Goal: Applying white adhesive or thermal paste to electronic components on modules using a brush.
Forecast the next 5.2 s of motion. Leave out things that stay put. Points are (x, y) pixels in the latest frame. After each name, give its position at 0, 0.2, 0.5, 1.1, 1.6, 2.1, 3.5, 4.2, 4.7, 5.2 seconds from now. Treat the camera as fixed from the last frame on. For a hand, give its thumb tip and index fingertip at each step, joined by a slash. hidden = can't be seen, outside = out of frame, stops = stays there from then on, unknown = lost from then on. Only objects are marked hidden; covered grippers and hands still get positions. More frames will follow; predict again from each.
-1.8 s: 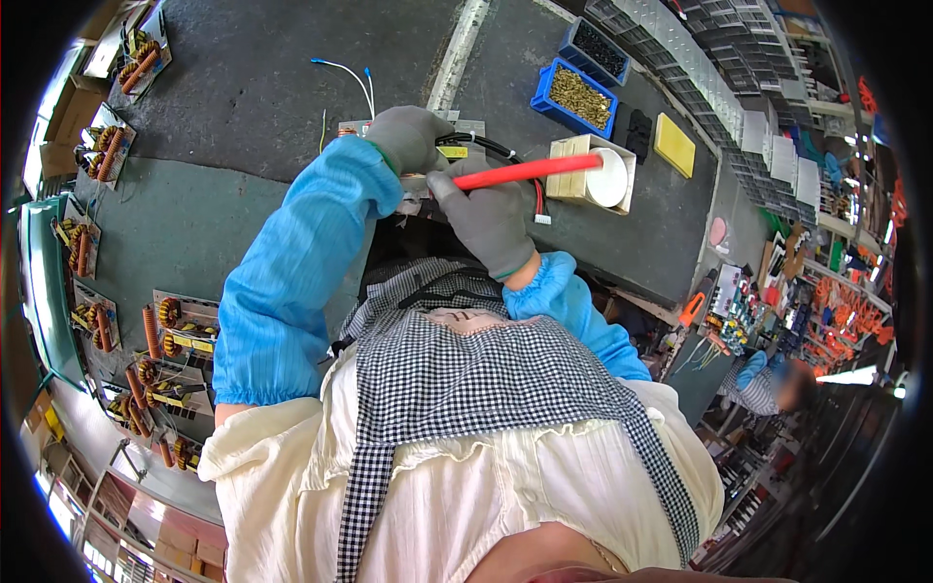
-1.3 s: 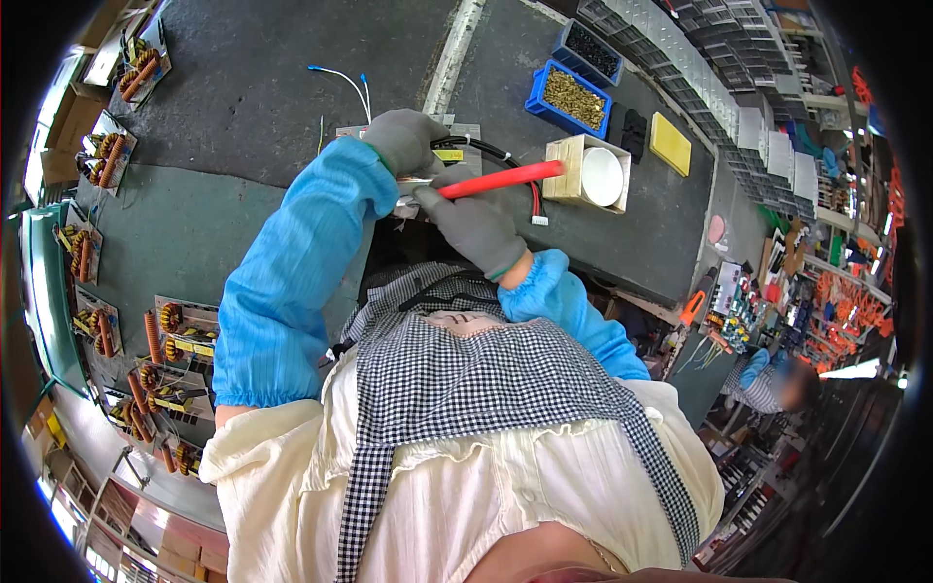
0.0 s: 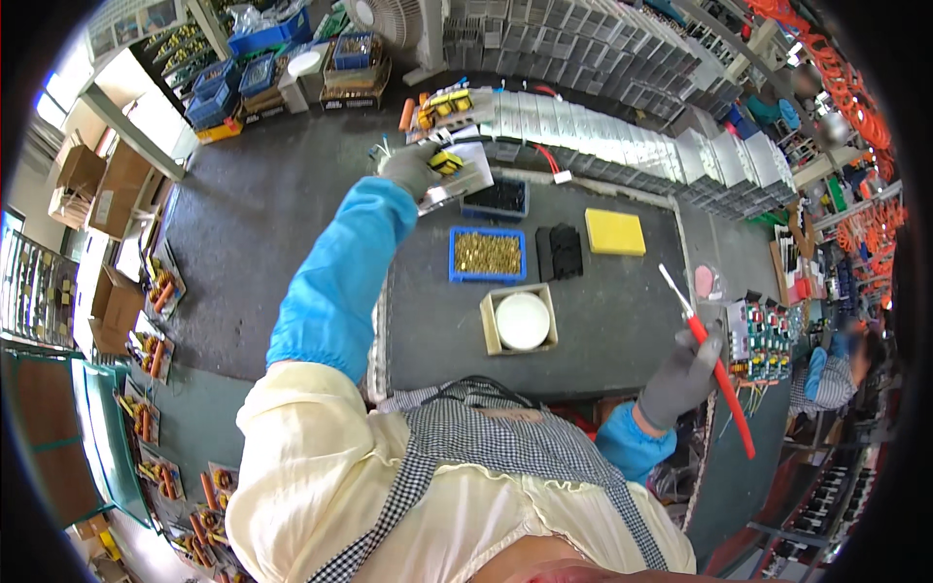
red-handled brush: (711, 357) (716, 345) (696, 315) (661, 245) (552, 245) (620, 327) (433, 326) (438, 318) (415, 312) (403, 321)
circuit module with coils and cable: (442, 173) (461, 159) (466, 156) (455, 155) stops
circuit module with coils and cable: (222, 488) (222, 488) (222, 488) (222, 488) (237, 490) (268, 424) (392, 373) stops
left hand: (442, 175)/(440, 153) (459, 160)/(462, 142) (466, 155)/(471, 137) (237, 326)/(226, 315) (244, 473)/(247, 491) (261, 427)/(248, 410) (385, 360)/(399, 347) stops
right hand: (719, 341)/(705, 322) (717, 326)/(704, 312) (694, 295)/(683, 287) (657, 247)/(662, 234) (511, 249)/(526, 229) (575, 323)/(579, 309) (405, 342)/(411, 336) (404, 338)/(412, 333) (389, 332)/(396, 327) (384, 338)/(390, 332)

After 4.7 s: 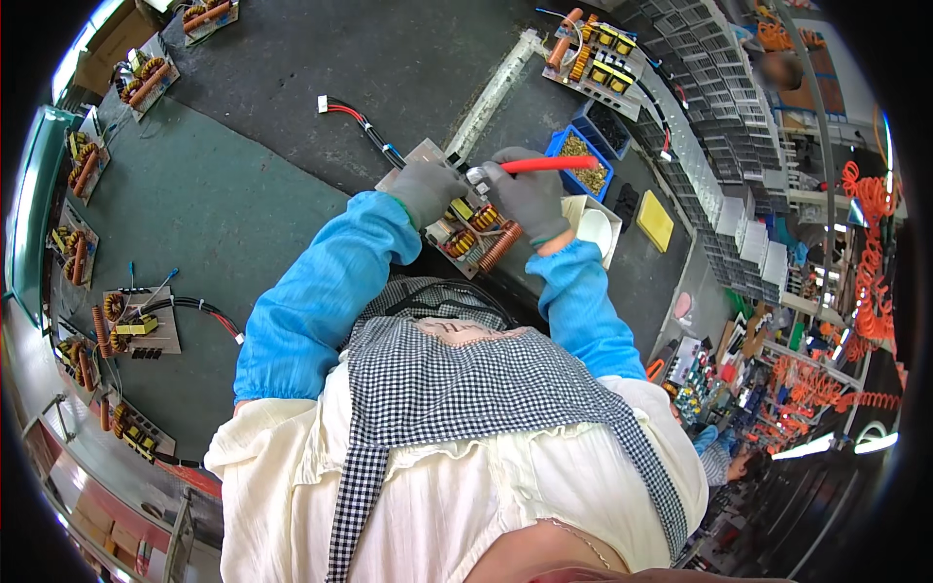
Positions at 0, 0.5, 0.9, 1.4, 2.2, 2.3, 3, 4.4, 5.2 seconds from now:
red-handled brush: (528, 166) (511, 166) (519, 153) (502, 146) (548, 142) (576, 158) (534, 182) (598, 269) (551, 211)
left hand: (438, 200)/(458, 194) (439, 197)/(457, 192) (441, 201)/(457, 196) (436, 198)/(452, 195) (440, 199)/(457, 197) (438, 199)/(455, 197) (431, 211)/(455, 193) (440, 227)/(453, 196) (451, 229)/(454, 198)
right hand: (487, 168)/(494, 168) (478, 171)/(486, 169) (479, 156)/(489, 158) (464, 150)/(472, 148) (492, 143)/(500, 144) (510, 146)/(518, 150) (494, 184)/(508, 181) (548, 234)/(554, 234) (497, 213)/(504, 228)

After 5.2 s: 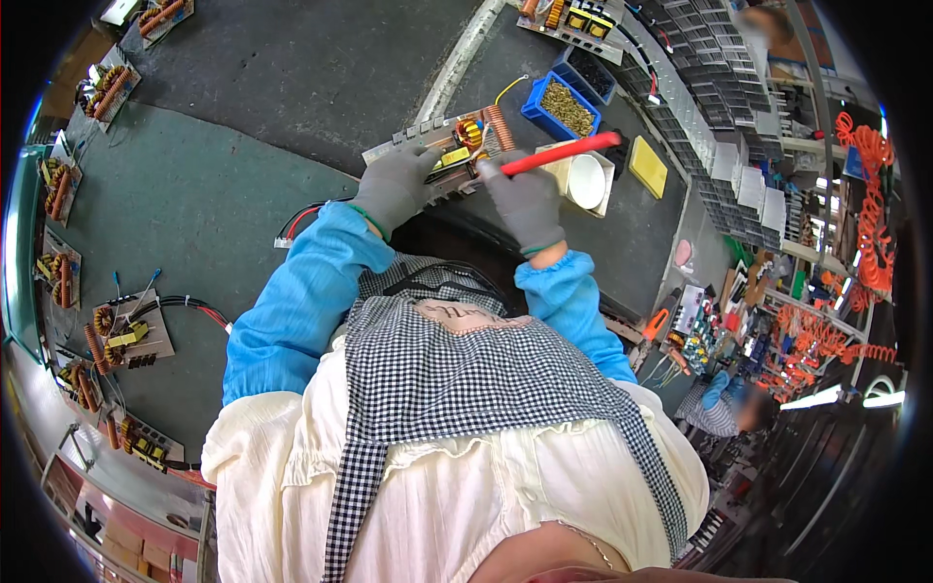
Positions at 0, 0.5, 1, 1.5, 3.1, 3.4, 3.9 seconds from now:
red-handled brush: (539, 159) (545, 175) (514, 196) (503, 191) (533, 224) (692, 271) (705, 273)
circuit module with coils and cable: (437, 157) (441, 158) (440, 159) (439, 157) (442, 160) (449, 155) (504, 42)
left hand: (436, 188)/(436, 156) (441, 186)/(438, 154) (435, 192)/(435, 155) (428, 190)/(436, 153) (446, 174)/(440, 140) (443, 159)/(427, 144) (508, 26)/(503, 29)
right hand: (482, 165)/(492, 181) (481, 182)/(491, 192) (464, 196)/(475, 198) (458, 192)/(467, 196) (480, 218)/(489, 217) (666, 226)/(663, 217) (705, 251)/(697, 240)

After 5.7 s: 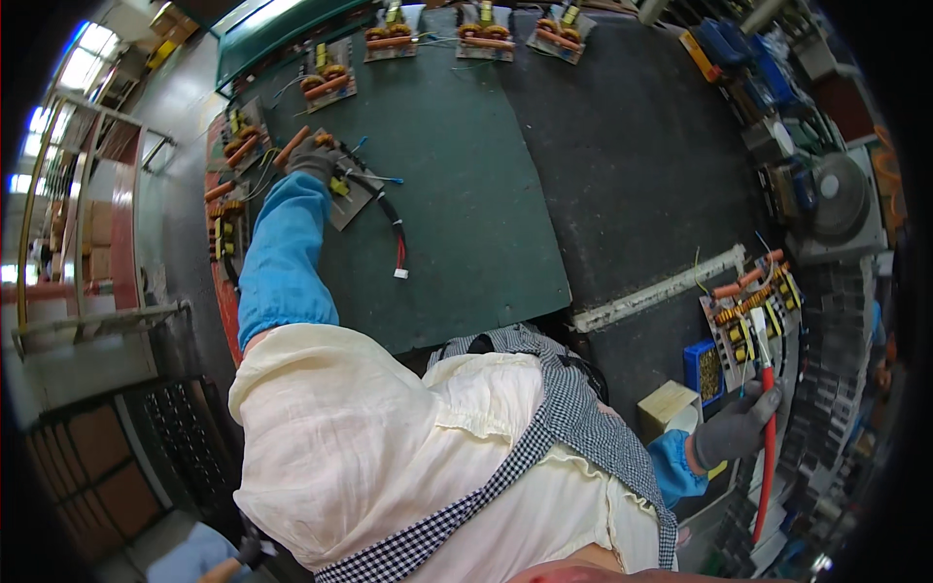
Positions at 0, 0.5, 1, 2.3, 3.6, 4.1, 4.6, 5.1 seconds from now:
red-handled brush: (770, 420) (732, 474) (689, 467) (703, 445) (705, 382) (669, 313) (675, 323) (672, 310)
circuit module with coils and cable: (332, 178) (363, 181) (627, 309) (630, 300) (616, 286) (599, 276) (596, 273) (591, 271)
left hand: (322, 167)/(331, 154) (344, 185)/(351, 165) (574, 278)/(590, 260) (587, 298)/(610, 273) (609, 314)/(615, 307) (615, 319)/(618, 308) stops
right hand: (770, 395)/(773, 387) (743, 440)/(743, 435) (688, 436)/(694, 433) (700, 421)/(718, 415) (693, 346)/(702, 336) (643, 296)/(649, 289) stops

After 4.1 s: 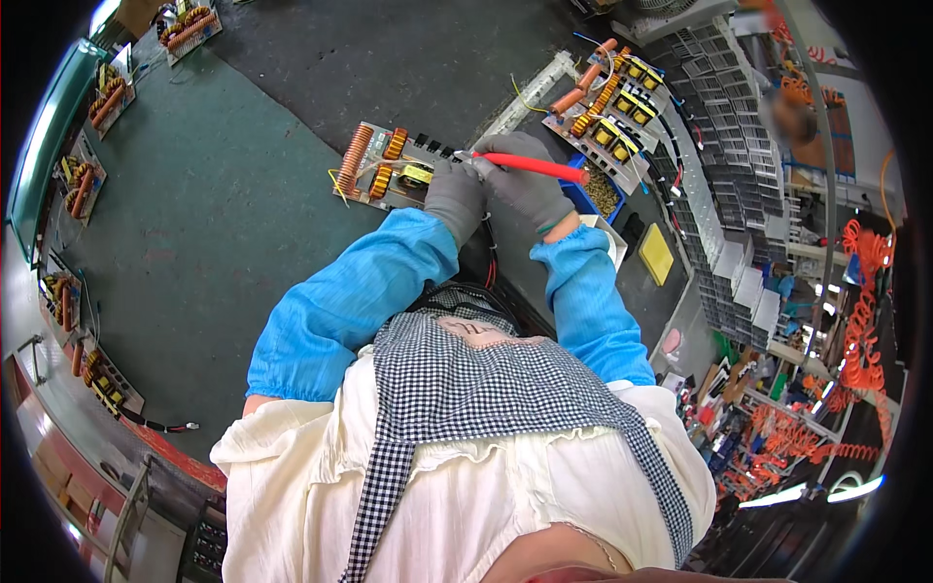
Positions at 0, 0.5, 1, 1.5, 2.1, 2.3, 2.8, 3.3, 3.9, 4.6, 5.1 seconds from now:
red-handled brush: (520, 162) (532, 168) (520, 157) (517, 151) (506, 137) (511, 137) (503, 133) (513, 113) (488, 104) (503, 131) (478, 133)
right hand: (479, 160)/(482, 150) (480, 160)/(486, 152) (478, 158)/(484, 149) (464, 155)/(469, 146) (455, 146)/(458, 135) (458, 141)/(464, 130) (456, 142)/(462, 132) (457, 128)/(460, 119) (444, 128)/(449, 116) (447, 140)/(450, 133) (430, 141)/(440, 137)

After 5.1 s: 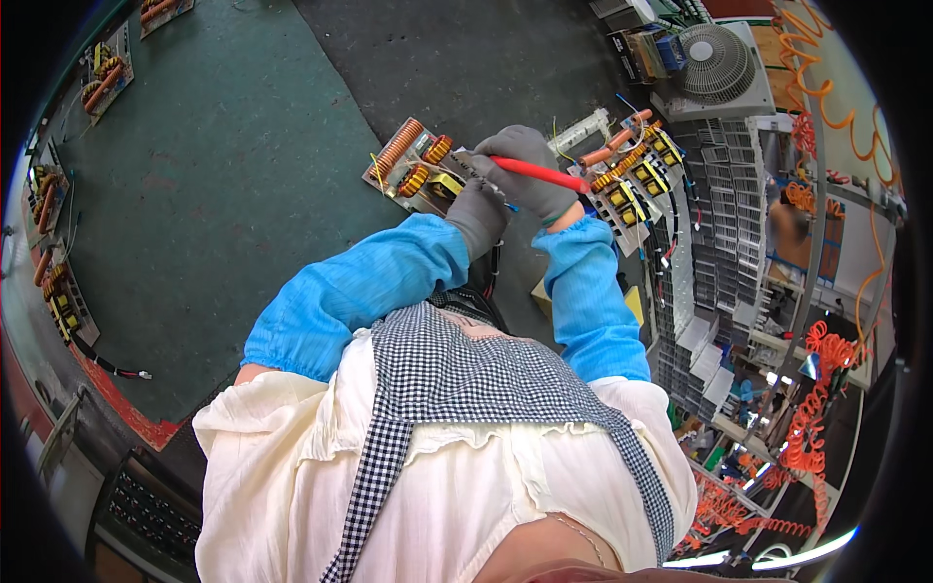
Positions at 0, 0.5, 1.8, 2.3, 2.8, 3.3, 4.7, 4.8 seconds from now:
red-handled brush: (522, 168) (575, 165) (609, 371) (592, 262) (562, 225) (571, 234) (554, 262) (538, 255)
circuit module with coils and cable: (436, 181) (438, 179) (463, 187) (461, 194) stops
left hand: (491, 221)/(490, 216) (492, 219)/(491, 215) (471, 207)/(478, 182) (485, 207)/(488, 185) (492, 215)/(496, 188) stops
right hand: (476, 160)/(485, 159) (520, 152)/(525, 145) (597, 334)/(611, 328) (557, 237)/(553, 245) (527, 218)/(529, 226) (523, 220)/(523, 228) (503, 238)/(507, 240) (496, 237)/(502, 238)

